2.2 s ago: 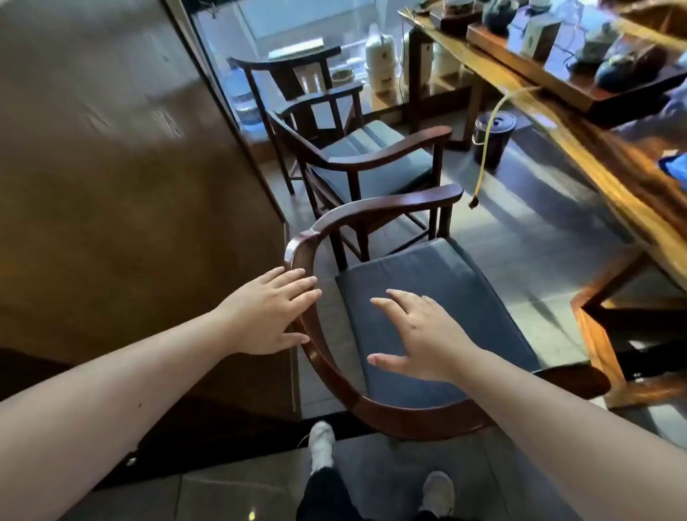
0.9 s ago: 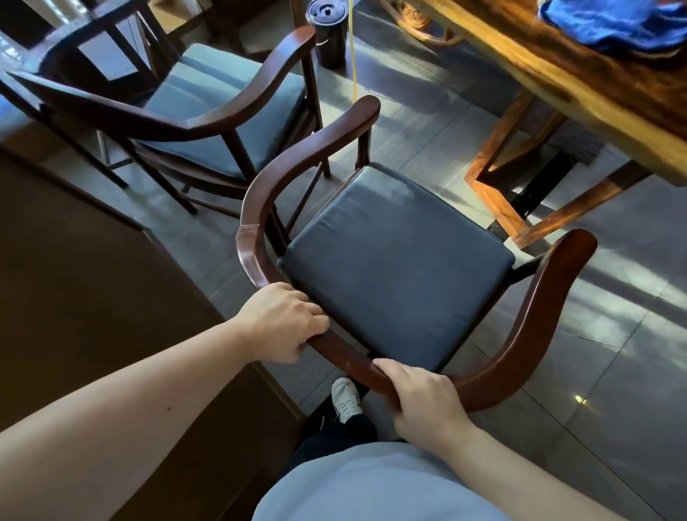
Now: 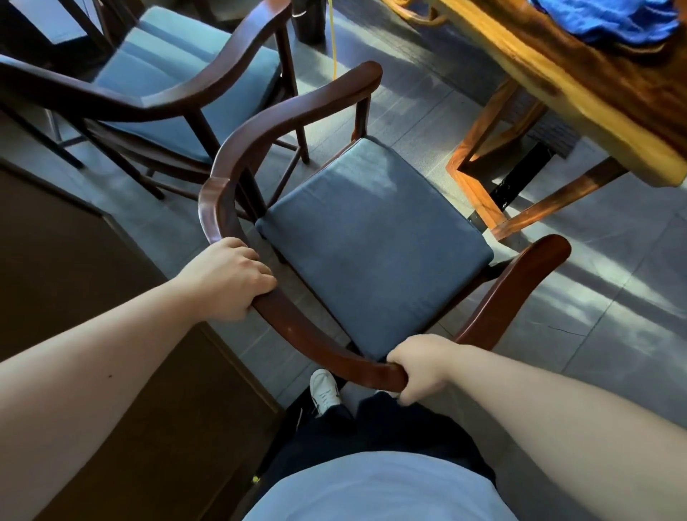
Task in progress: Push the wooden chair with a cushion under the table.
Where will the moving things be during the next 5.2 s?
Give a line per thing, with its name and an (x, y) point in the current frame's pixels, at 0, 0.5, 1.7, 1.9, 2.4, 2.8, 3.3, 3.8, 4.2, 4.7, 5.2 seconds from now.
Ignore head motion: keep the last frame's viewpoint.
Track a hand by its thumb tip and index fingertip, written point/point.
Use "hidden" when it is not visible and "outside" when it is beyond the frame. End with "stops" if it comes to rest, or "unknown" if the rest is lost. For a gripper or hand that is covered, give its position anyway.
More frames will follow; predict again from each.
wooden armchair with blue cushion: (370, 247) (394, 242) (411, 231) (411, 232) (409, 231) (408, 199) (406, 190) (407, 198) (422, 199) stops
left hand: (255, 300)/(266, 293) (320, 313)/(319, 308) (345, 273)/(334, 266) (346, 273)/(341, 270) (320, 277)/(333, 265) (317, 186)/(319, 186) (317, 190)/(339, 184) (341, 252)/(355, 239) (382, 255)/(394, 242) (401, 247)/(401, 235) (398, 247)/(398, 234)
right hand: (400, 403)/(403, 378) (477, 383)/(471, 366) (433, 355)/(441, 330) (441, 346)/(442, 334) (441, 359)/(440, 328) (387, 268)/(398, 269) (384, 277)/(402, 246) (455, 309)/(458, 301) (496, 307)/(489, 302) (497, 305)/(491, 300) (490, 310)/(491, 303)

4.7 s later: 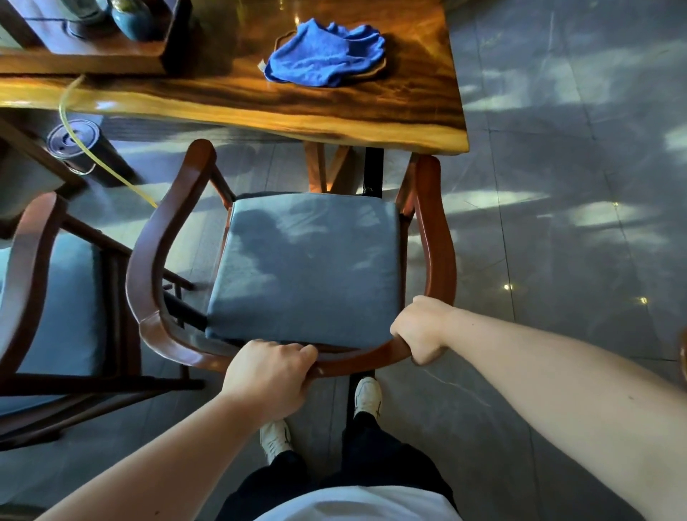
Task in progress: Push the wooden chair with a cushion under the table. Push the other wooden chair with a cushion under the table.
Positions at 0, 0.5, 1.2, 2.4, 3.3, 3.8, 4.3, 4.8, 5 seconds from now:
wooden armchair with blue cushion: (306, 271) (310, 271) (319, 269) (319, 265) (303, 243) stops
wooden armchair with blue cushion: (54, 312) (54, 312) (54, 312) (54, 312) (54, 312) (54, 312) (54, 312) outside outside
left hand: (304, 382)/(295, 373) (302, 381)/(292, 374) (333, 380)/(334, 362) (248, 358)/(247, 348) (217, 358)/(216, 303) (38, 402)/outside outside outside outside
right hand: (419, 350)/(413, 346) (417, 358)/(415, 349) (444, 339)/(437, 331) (349, 360)/(371, 348) (276, 353)/(266, 298) (115, 368)/(81, 327) (15, 400)/outside outside outside/(29, 316)

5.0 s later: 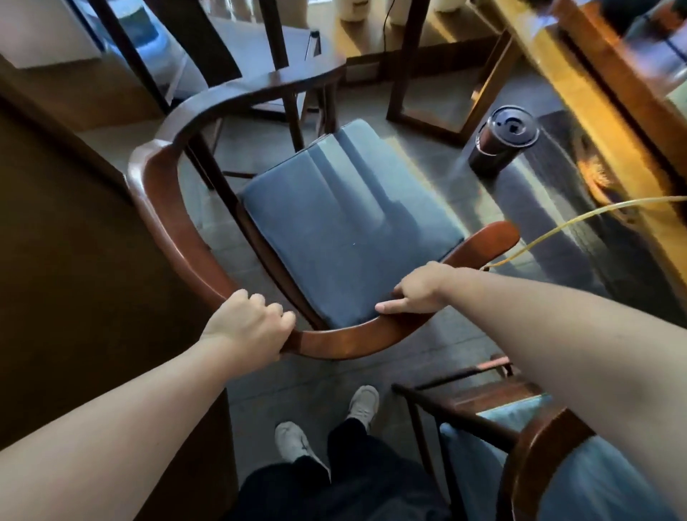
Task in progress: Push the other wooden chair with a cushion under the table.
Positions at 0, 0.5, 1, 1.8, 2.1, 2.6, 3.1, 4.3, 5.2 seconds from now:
wooden armchair with blue cushion: (343, 226) (344, 225) (372, 242) (414, 255) (415, 253) (415, 253) (415, 253) (441, 241) (462, 254)
left hand: (288, 349)/(280, 322) (279, 331)/(276, 326) (292, 339)/(290, 337) (329, 339)/(345, 324) (301, 310)/(330, 266) (316, 215)/(342, 198) (320, 178)/(345, 177) (313, 144)/(332, 148) (352, 196)/(370, 191)
right hand: (375, 309)/(402, 302) (374, 308)/(415, 300) (389, 336)/(429, 335) (429, 344)/(444, 345) (386, 305)/(404, 277) (349, 280)/(384, 258) (330, 250)/(367, 249) (319, 230)/(340, 233) (378, 263)/(398, 267)

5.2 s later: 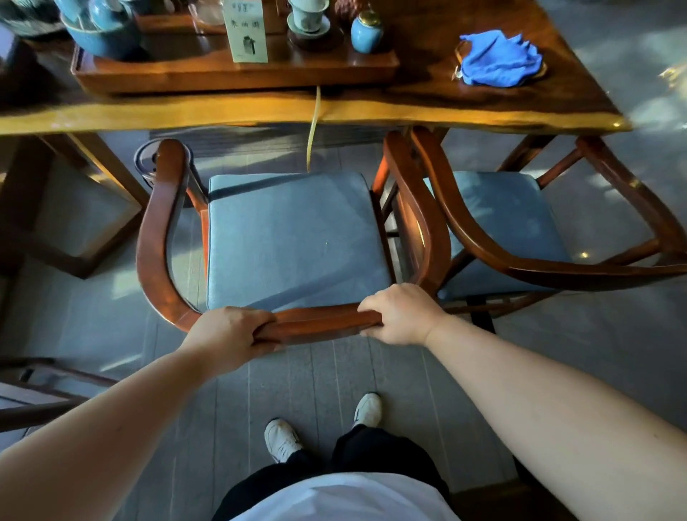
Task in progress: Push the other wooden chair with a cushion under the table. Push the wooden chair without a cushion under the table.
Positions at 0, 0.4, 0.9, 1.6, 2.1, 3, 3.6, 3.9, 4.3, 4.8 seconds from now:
wooden armchair with blue cushion: (295, 245) (300, 244) (264, 219) stops
wooden chair without cushion: (27, 408) (27, 408) (27, 408) (27, 408) (27, 408) outside outside outside (12, 335) (8, 331)
left hand: (278, 345)/(277, 325) (289, 342)/(281, 325) (261, 350)/(250, 298) (22, 436)/outside outside outside outside outside outside outside
right hand: (357, 330)/(357, 312) (365, 331)/(367, 318) (333, 349)/(324, 292) (117, 387)/(72, 341) outside outside outside outside outside/(9, 366) outside

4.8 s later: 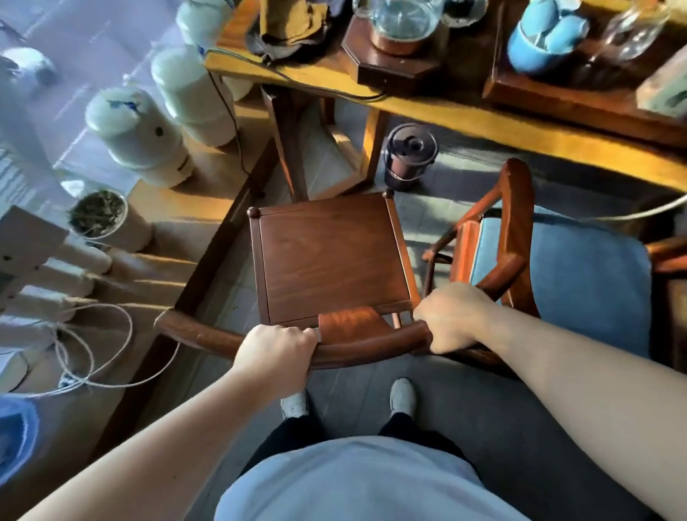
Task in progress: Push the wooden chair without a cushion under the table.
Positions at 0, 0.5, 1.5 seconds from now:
wooden chair without cushion: (333, 274) (328, 276) (368, 236)
left hand: (301, 356)/(306, 344) (258, 322)/(273, 316) (289, 259)/(296, 259)
right hand: (432, 343)/(431, 333) (382, 364)/(383, 353) (403, 307)/(403, 298)

